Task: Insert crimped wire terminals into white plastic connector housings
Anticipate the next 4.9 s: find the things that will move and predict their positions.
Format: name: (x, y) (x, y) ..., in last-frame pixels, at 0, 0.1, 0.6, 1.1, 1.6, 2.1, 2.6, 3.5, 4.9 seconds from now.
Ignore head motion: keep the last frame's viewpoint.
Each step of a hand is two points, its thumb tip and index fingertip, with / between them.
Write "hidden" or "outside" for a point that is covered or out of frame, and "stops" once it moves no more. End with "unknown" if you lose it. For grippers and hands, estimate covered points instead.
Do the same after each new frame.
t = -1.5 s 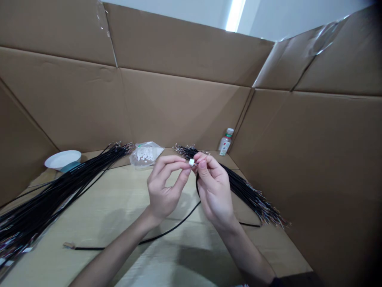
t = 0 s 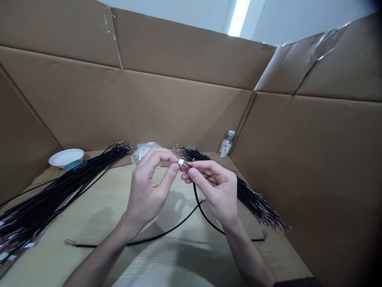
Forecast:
black cable with crimped wires: (210, 222) (210, 222) (216, 223) (254, 248) (251, 244) (247, 241) (248, 240) (233, 227) (230, 226)
white plastic connector housing: (181, 163) (180, 161) (186, 161) (186, 164) (186, 166) (188, 168) hidden hidden hidden
left hand: (177, 163)/(179, 165) (177, 162)/(178, 163) (181, 171)/(184, 171) (180, 166)/(183, 168) (186, 182)/(193, 179) (185, 182)/(192, 180) (180, 173)/(185, 173) (180, 171)/(166, 143) (185, 174)/(177, 163)
right hand: (187, 171)/(188, 167) (187, 169)/(187, 165) (190, 169)/(192, 170) (185, 173)/(185, 174) (191, 178)/(193, 180) (193, 179)/(192, 181) (189, 178)/(187, 185) (184, 182)/(182, 178) (185, 183)/(185, 188)

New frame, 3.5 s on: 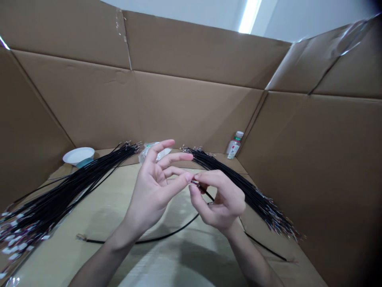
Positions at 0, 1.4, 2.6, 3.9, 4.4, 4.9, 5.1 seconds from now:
black cable with crimped wires: (247, 234) (245, 233) (255, 245) (219, 233) (265, 257) (270, 257) (229, 238)
white plastic connector housing: hidden hidden (183, 192) hidden (191, 178) (197, 175) (197, 177)
left hand: (190, 173)/(176, 144) (196, 176)/(187, 164) (185, 182)/(191, 164) (188, 168)/(172, 158) (187, 165)/(184, 158) (201, 179)/(200, 176) (202, 181)/(201, 180)
right hand: (193, 184)/(193, 180) (194, 185)/(195, 190) (188, 192)/(191, 199) (182, 182)/(181, 181) (194, 178)/(196, 184) (202, 178)/(200, 168) (204, 183)/(204, 182)

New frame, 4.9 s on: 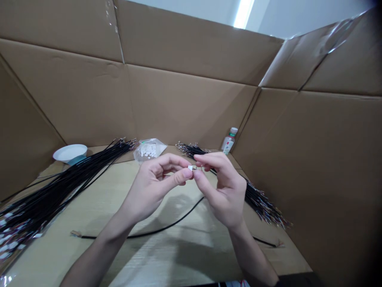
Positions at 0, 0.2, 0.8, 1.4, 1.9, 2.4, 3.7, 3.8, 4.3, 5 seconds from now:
black cable with crimped wires: (257, 239) (220, 225) (220, 219) (217, 220) (219, 218) (249, 230) (250, 230) (250, 227) (257, 240) (267, 238)
white plastic connector housing: (190, 168) (191, 170) (193, 167) (193, 172) (192, 172) (191, 178) hidden hidden (194, 170) (197, 175)
left hand: (195, 172)/(194, 169) (196, 173)/(194, 173) (195, 172)/(193, 169) (190, 178)/(196, 172) (192, 175)/(193, 169) (188, 177)/(193, 179) (186, 172)/(188, 181) (189, 174)/(191, 182) (195, 168)/(197, 168) (199, 176)/(199, 175)
right hand: (195, 171)/(193, 160) (198, 175)/(197, 174) (205, 170)/(206, 175) (198, 171)/(200, 173) (198, 177)/(200, 172) (194, 181)/(195, 185) (189, 177)/(189, 180) (192, 177)/(193, 181) (198, 172)/(199, 176) (205, 175)/(204, 184)

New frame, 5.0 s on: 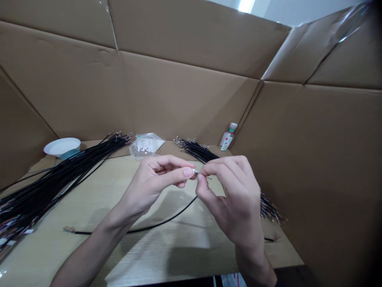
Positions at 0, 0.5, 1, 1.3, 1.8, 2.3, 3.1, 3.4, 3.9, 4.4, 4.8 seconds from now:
black cable with crimped wires: (267, 239) (211, 184) (211, 188) (211, 188) (209, 190) (205, 211) (244, 234) (246, 233) (248, 228) (207, 198) (210, 220)
white plastic connector housing: (193, 171) (199, 177) (197, 178) (199, 179) (196, 178) (182, 161) (182, 167) (183, 172) (184, 177) (179, 167) (179, 170)
left hand: (196, 172)/(196, 171) (202, 175)/(202, 176) (200, 175)/(200, 178) (202, 177)/(202, 180) (198, 177)/(197, 180) (184, 158)/(187, 159) (184, 165)/(186, 166) (186, 172)/(188, 173) (186, 176)/(188, 179) (181, 167)/(185, 165) (181, 163)/(185, 163)
right hand: (202, 172)/(201, 181) (209, 178)/(206, 188) (207, 180)/(204, 189) (208, 182)/(207, 193) (202, 179)/(200, 188) (186, 174)/(187, 162) (183, 171)/(188, 179) (183, 175)/(190, 183) (186, 179)/(193, 185) (190, 171)/(191, 173) (188, 170)/(190, 178)

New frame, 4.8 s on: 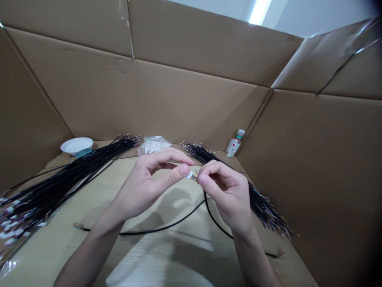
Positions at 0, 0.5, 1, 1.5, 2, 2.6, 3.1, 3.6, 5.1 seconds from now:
black cable with crimped wires: (220, 227) (217, 228) (217, 229) (218, 228) (218, 226) (221, 229) (220, 229) (220, 228) (253, 241)
white plastic connector housing: (190, 175) (185, 179) (187, 177) (189, 175) (193, 175) (197, 177) (197, 176) (197, 175) (194, 164)
left hand: (193, 168)/(196, 168) (191, 170)/(190, 175) (197, 169)/(195, 180) (190, 162)/(189, 175) (199, 170)/(182, 164) (206, 172)/(181, 158) (205, 171)/(179, 157) (204, 171)/(178, 158) (194, 160)/(165, 160)
right hand: (198, 176)/(200, 183) (191, 179)/(195, 188) (193, 173)/(194, 182) (196, 171)/(198, 182) (195, 178)/(201, 189) (199, 182)/(207, 192) (198, 181)/(207, 192) (198, 178)/(205, 189) (203, 171)/(220, 160)

